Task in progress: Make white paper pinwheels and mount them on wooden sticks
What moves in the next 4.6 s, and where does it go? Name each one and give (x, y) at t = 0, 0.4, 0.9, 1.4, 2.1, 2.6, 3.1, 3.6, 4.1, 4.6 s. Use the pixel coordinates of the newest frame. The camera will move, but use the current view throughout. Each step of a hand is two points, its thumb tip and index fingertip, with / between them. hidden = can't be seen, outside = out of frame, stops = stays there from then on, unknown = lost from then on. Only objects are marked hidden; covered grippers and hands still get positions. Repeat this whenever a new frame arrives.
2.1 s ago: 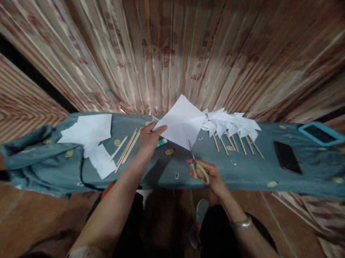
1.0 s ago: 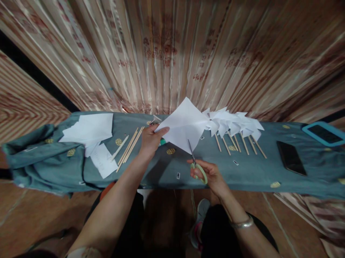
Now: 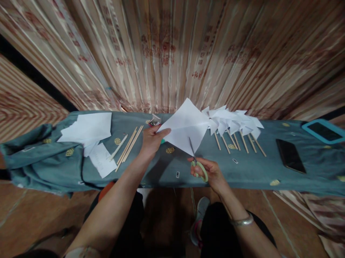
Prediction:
white paper square: (187, 127) (188, 129) (190, 130) (190, 130) (190, 130) (190, 131) (190, 130) (176, 125) (185, 156) (194, 141)
green-handled scissors: (196, 162) (196, 161) (197, 161) (196, 161) (197, 161) (197, 161) (197, 161) (205, 167) (214, 153) (216, 149)
left hand: (173, 130)/(170, 128) (174, 131)/(171, 129) (174, 133)/(172, 130) (174, 133)/(173, 131) (175, 133)/(173, 132) (175, 134)/(173, 132) (175, 134)/(173, 132) (164, 129)/(161, 129) (176, 149)/(174, 147) (170, 137)/(178, 140)
right hand: (192, 168)/(188, 161) (192, 168)/(189, 161) (192, 167)/(189, 166) (191, 167)/(194, 171) (191, 168)/(194, 171) (191, 167)/(194, 170) (190, 167)/(189, 166) (203, 172)/(197, 169) (203, 158)/(207, 149) (204, 151)/(209, 146)

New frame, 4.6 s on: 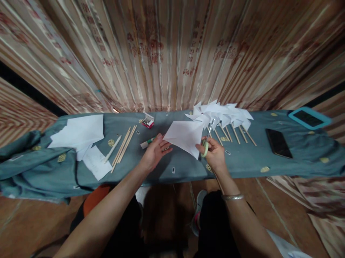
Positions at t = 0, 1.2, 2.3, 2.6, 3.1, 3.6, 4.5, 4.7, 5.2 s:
white paper square: (185, 136) (158, 117) (163, 121) (163, 122) (162, 121) (161, 121) (167, 124) (167, 124) (169, 126)
green-handled scissors: (207, 143) (174, 161) (175, 159) (175, 159) (174, 159) (174, 158) (177, 157) stops
left hand: (162, 134)/(170, 136) (164, 129)/(160, 126) (168, 132)/(164, 128) (168, 132)/(165, 128) (167, 132)/(163, 127) (167, 132)/(163, 129) (170, 137)/(166, 135) (169, 137)/(166, 135) (172, 139)/(168, 136)
right hand: (196, 145)/(201, 141) (169, 168)/(168, 165) (168, 164)/(168, 163) (168, 164)/(168, 163) (168, 164)/(168, 163) (167, 165)/(168, 163) (171, 162)/(170, 161) stops

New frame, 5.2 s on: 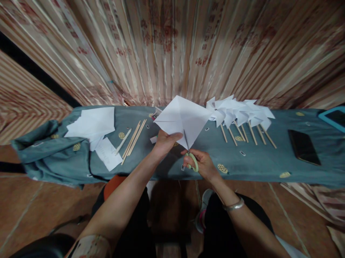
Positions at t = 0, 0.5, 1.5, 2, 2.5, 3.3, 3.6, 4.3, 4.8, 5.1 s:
white paper square: (182, 120) (184, 122) (185, 123) (185, 123) (186, 123) (184, 129) (193, 145) (192, 128) (166, 117) (169, 118)
green-handled scissors: (190, 153) (190, 153) (190, 152) (190, 152) (190, 152) (222, 145) (225, 145) (219, 137) (191, 154) (186, 159)
left hand: (184, 135)/(180, 132) (185, 137)/(181, 135) (185, 138)/(182, 134) (185, 139)/(182, 136) (186, 138)/(182, 136) (180, 141)/(178, 135) (185, 152)/(183, 148) (185, 132)/(183, 126) (154, 119)/(155, 113) (157, 120)/(159, 115)
right hand: (183, 157)/(181, 155) (184, 156)/(185, 156) (183, 156)/(186, 157) (182, 156)/(186, 158) (182, 155)/(183, 156) (221, 142)/(213, 142) (213, 145)/(211, 142) (205, 134)/(205, 131) (185, 158)/(182, 156) (179, 166)/(177, 164)

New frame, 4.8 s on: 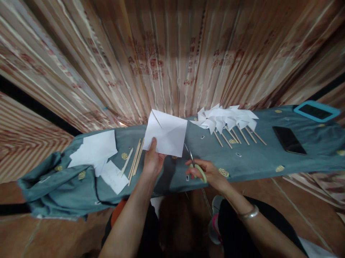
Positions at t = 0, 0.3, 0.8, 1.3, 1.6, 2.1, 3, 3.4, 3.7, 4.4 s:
white paper square: (165, 134) (168, 134) (170, 135) (172, 135) (171, 135) (171, 135) (174, 137) (177, 139) stops
green-handled scissors: (194, 164) (190, 170) (191, 171) (191, 170) stops
left hand: (156, 137)/(155, 132) (158, 138)/(159, 133) (161, 138)/(161, 133) (162, 139)/(162, 134) (162, 139)/(161, 134) (161, 139)/(161, 134) (164, 141)/(164, 138) (167, 141)/(167, 139) stops
right hand: (189, 170)/(186, 167) (185, 177)/(182, 176) (186, 177)/(182, 175) (186, 178)/(183, 174) (185, 178)/(183, 175) (185, 179)/(184, 175) (185, 177)/(184, 174) stops

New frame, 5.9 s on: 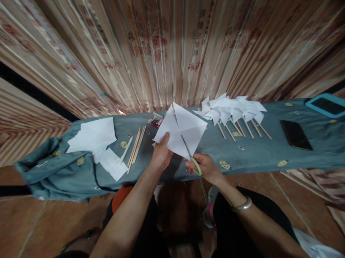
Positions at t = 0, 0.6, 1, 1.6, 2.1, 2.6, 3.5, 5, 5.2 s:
white paper square: (181, 130) (172, 128) (164, 128) (187, 156) (189, 151) (183, 136) (169, 121) (177, 124) (176, 123)
green-handled scissors: (192, 158) (190, 159) (204, 155) (211, 144) (213, 144) (208, 136) (191, 159) (191, 156) (191, 156)
left hand: (171, 131)/(170, 129) (163, 130)/(163, 126) (155, 129)/(152, 124) (178, 148)/(176, 146) (171, 139)/(180, 142) (186, 142)/(182, 133) (167, 125)/(161, 117) (175, 128)/(170, 121) (176, 128)/(170, 120)
right hand: (183, 164)/(186, 164) (184, 167)/(185, 166) (198, 160)/(197, 161) (203, 151)/(203, 147) (202, 151)/(204, 145) (196, 140)/(199, 138) (187, 164)/(184, 165) (186, 158)/(185, 162) (186, 158)/(185, 162)

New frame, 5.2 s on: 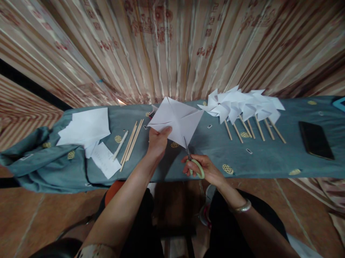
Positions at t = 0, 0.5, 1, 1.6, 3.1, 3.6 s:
white paper square: (176, 120) (174, 120) (178, 122) (177, 122) (183, 127) (184, 128)
left hand: (175, 126)/(169, 116) (173, 126)/(169, 118) (175, 128)/(171, 121) (174, 128)/(172, 121) (178, 134)/(176, 129) (179, 135)/(177, 130)

